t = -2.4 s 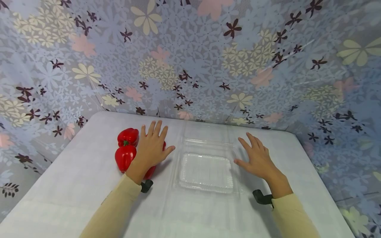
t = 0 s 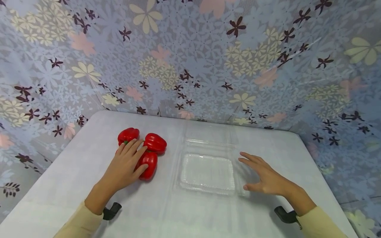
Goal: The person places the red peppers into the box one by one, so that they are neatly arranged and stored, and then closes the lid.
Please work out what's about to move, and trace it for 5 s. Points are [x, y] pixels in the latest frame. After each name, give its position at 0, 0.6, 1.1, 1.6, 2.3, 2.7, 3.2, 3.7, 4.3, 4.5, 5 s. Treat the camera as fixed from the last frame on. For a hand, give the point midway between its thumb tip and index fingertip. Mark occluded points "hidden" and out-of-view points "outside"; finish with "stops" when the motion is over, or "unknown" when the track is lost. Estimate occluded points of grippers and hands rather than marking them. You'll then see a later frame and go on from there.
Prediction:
red bell pepper: [123, 159] [123, 159] [126, 158] [128, 158] [126, 160] [129, 161] [128, 159] [125, 156] [136, 153] [144, 152] [157, 153]
left hand: [152, 158] [143, 156] [135, 157] [137, 158] [135, 158] [136, 159] [134, 156] [132, 153] [145, 150] [152, 149] [168, 150]

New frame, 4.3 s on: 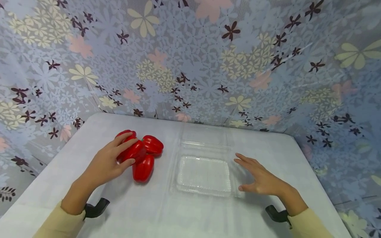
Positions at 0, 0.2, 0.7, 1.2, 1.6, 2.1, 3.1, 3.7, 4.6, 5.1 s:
red bell pepper: [132, 153] [139, 152] [154, 151] [165, 151] [181, 155] [193, 159] [205, 163] [210, 164] [215, 166] [218, 164]
left hand: [142, 151] [149, 151] [164, 151] [175, 152] [190, 155] [202, 161] [213, 164] [218, 166] [222, 165] [225, 165]

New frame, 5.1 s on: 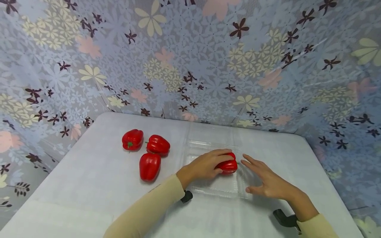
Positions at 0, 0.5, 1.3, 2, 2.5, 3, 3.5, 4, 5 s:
left hand: [233, 165] [233, 165] [232, 163] [208, 151] [170, 159] [156, 164] [158, 167] [159, 171] [159, 172]

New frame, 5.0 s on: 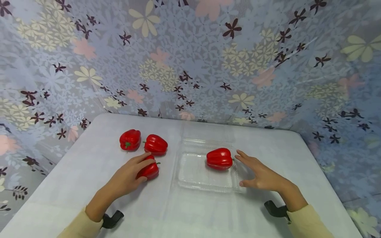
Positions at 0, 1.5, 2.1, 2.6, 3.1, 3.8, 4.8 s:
red bell pepper: [147, 169] [156, 169] [165, 169] [184, 168] [200, 169] [210, 172] [218, 177]
left hand: [156, 170] [167, 172] [175, 173] [194, 173] [210, 172] [220, 173] [227, 178]

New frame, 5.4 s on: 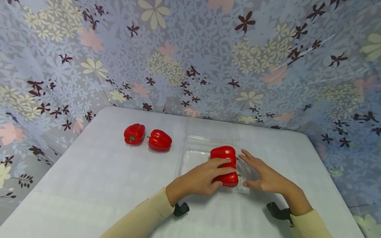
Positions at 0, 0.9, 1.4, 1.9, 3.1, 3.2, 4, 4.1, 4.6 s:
left hand: [232, 177] [232, 176] [219, 174] [190, 167] [163, 139] [164, 138] [166, 143] [166, 144] [171, 141]

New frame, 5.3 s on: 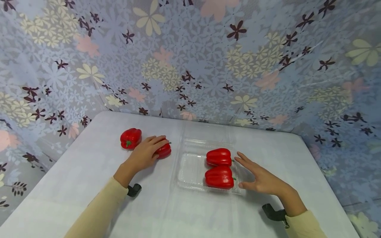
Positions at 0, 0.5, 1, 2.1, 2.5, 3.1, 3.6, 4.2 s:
red bell pepper: [160, 149] [159, 149] hidden [166, 147] [174, 148] [185, 153] [191, 153] [193, 155]

